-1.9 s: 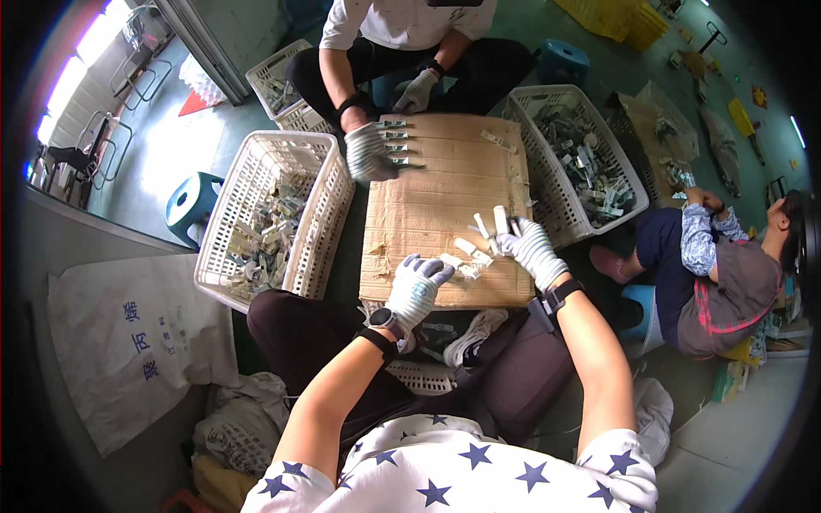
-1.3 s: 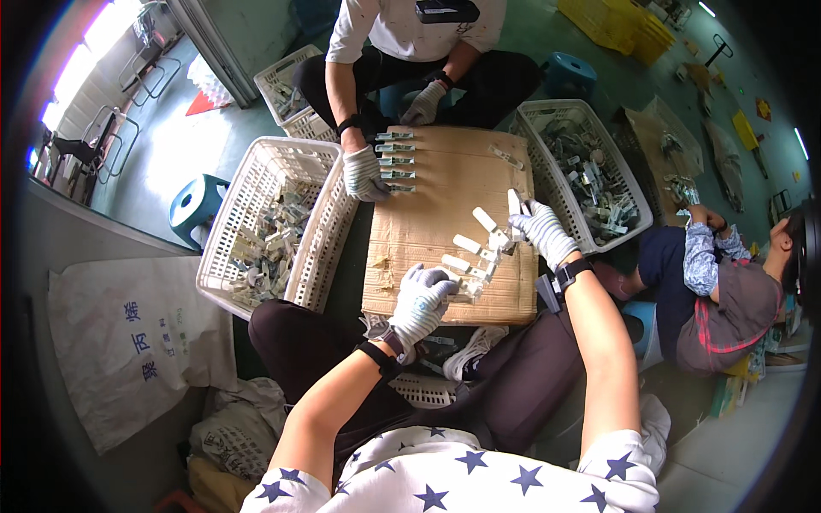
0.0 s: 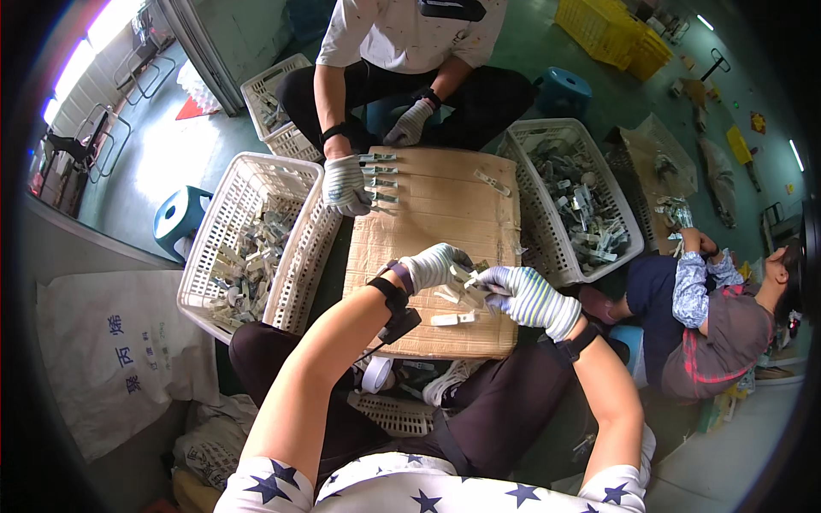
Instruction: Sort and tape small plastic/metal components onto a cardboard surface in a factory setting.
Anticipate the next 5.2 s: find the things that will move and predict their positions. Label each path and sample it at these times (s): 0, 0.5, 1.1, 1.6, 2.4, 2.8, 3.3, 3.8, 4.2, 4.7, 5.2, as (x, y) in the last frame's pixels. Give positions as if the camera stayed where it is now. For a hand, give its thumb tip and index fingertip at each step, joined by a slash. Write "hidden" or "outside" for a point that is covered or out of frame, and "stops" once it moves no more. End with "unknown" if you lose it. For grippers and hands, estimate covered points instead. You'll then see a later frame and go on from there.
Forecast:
taped strip of white clips: (462, 294) (471, 296) (471, 320) (479, 325) (490, 320) (521, 287) (517, 268) (484, 225) (472, 260) (468, 268) (468, 266)
small bottle with white nozzle: (472, 272) (496, 268) (473, 239) (462, 182) (445, 198) stops
left hand: (468, 281)/(472, 274) (481, 265)/(484, 269) (473, 227)/(475, 232) (446, 182)/(450, 179) (446, 243)/(448, 231) (485, 334)/(488, 278) (459, 323)/(444, 284) (354, 357)/(339, 340) (371, 374)/(346, 348) (391, 372)/(375, 354) (390, 377)/(376, 352)
right hand: (489, 299)/(478, 282) (490, 310)/(483, 297) (483, 348)/(472, 338) (491, 353)/(480, 341) (522, 326)/(514, 300) (550, 287)/(545, 266) (553, 241)/(556, 224) (486, 241)/(484, 231) (451, 301)/(450, 287) (454, 326)/(456, 315) (385, 384)/(383, 378)

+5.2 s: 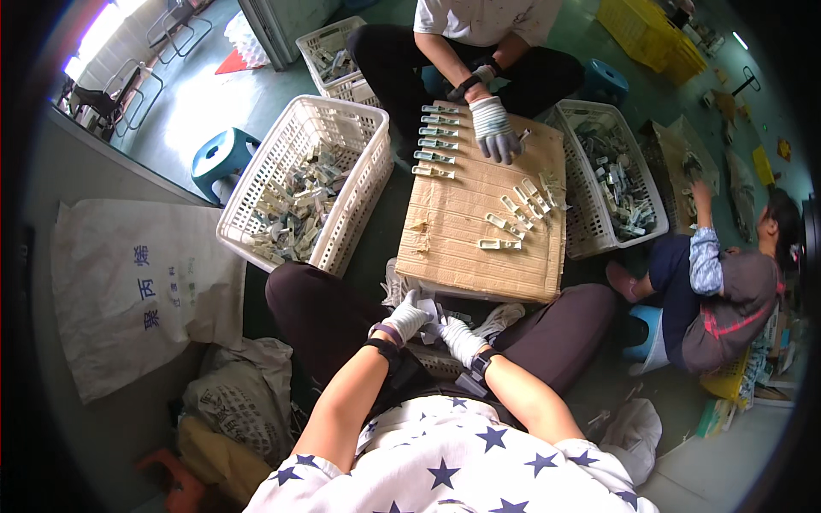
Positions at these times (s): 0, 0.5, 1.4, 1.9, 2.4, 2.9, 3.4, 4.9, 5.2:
roll of white tape: (427, 318) (427, 330) (419, 332) (413, 333) (414, 335) (415, 337) (415, 339) (422, 343) (420, 325)
utility knife: hidden (435, 341) (539, 277) (633, 201) (616, 188) hidden hidden hidden hidden
taped bundle of blue clips and bottle: hidden hidden hidden (616, 203) (614, 195) (653, 194) (655, 182) (542, 172) (536, 191)
left hand: (433, 317)/(418, 294) (421, 323)/(438, 311) (418, 327)/(432, 320) (414, 323)/(422, 323) (396, 328)/(404, 336) (419, 317)/(427, 320) (417, 329)/(423, 323) (417, 328)/(418, 325) (420, 317)/(426, 322)
right hand: (427, 325)/(424, 320) (423, 330)/(427, 335) (536, 281)/(529, 282) (636, 200)/(636, 201) (624, 195)/(626, 195) (661, 194)/(660, 196) (671, 184)/(672, 185) (546, 170)/(544, 162) (566, 170)/(560, 173)

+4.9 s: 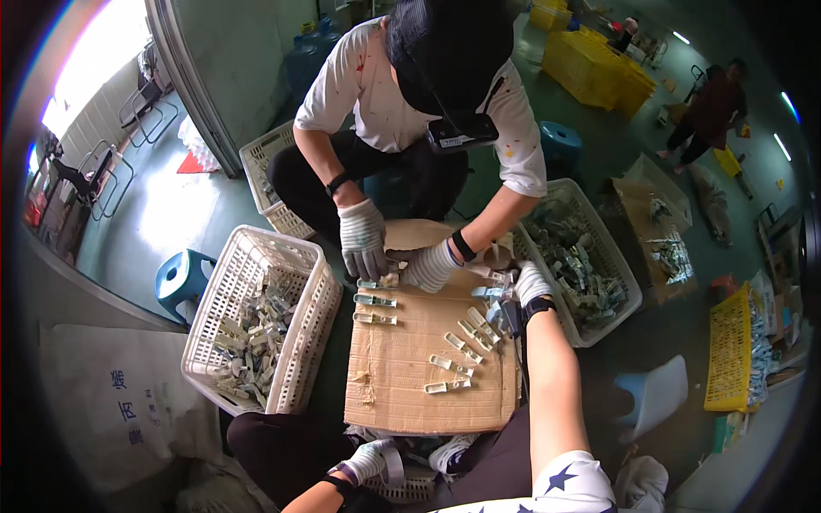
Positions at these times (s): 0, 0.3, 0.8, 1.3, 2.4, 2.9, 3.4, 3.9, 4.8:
utility knife: hidden hidden hidden (450, 409) (419, 451) (411, 446) (409, 443) (415, 443) (430, 443)
taped bundle of blue clips and bottle: (495, 282) (492, 299) (514, 300) stops
left hand: (384, 451)/(385, 448) (384, 446)/(391, 450) (384, 447)/(394, 446) (383, 456)/(397, 448) (387, 451)/(402, 443) (388, 447)/(402, 441) (383, 459)/(396, 451) (382, 465)/(396, 457) (386, 472)/(403, 459)
right hand: (500, 275)/(498, 265) (524, 265)/(519, 268) (562, 301)/(560, 299) (445, 415)/(437, 408) (413, 461)/(410, 454) (408, 462)/(403, 453) (407, 458)/(407, 454) (414, 456)/(412, 455) (424, 452)/(421, 446)

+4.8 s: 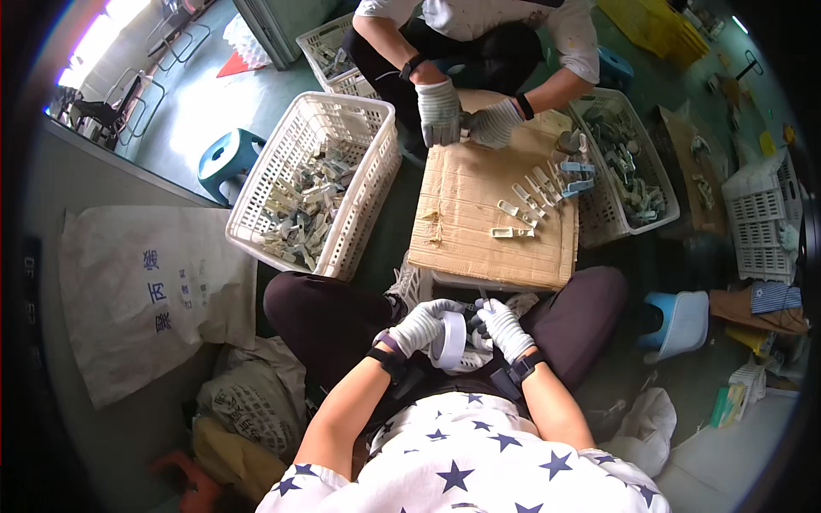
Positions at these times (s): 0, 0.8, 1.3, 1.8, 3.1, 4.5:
roll of white tape: (449, 340) (459, 361) (459, 331) (452, 328) (479, 284) (518, 234)
utility knife: (485, 303) (507, 303) (497, 338) (492, 341) (498, 311) (551, 230)
left hand: (442, 327)/(460, 313) (465, 351)/(474, 330) (464, 340)/(429, 272) (452, 335)/(426, 274) (426, 304)/(431, 285) (446, 385)/(459, 344)
right hand: (479, 312)/(475, 306) (494, 311)/(486, 303) (469, 365)/(474, 324) (465, 365)/(470, 328) (477, 311)/(476, 294) (529, 220)/(518, 227)

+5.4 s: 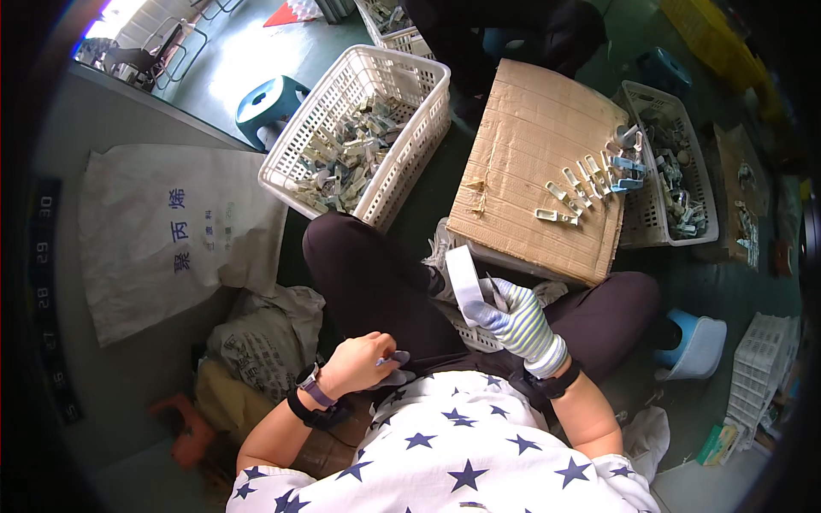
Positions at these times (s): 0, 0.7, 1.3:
roll of white tape: (464, 283) (464, 296) (456, 311)
left hand: (392, 368)/(389, 356) (416, 328)/(420, 313) (433, 323)/(434, 274)
right hand: (470, 308)/(465, 292) (471, 322)/(467, 305) (478, 337)/(470, 319)

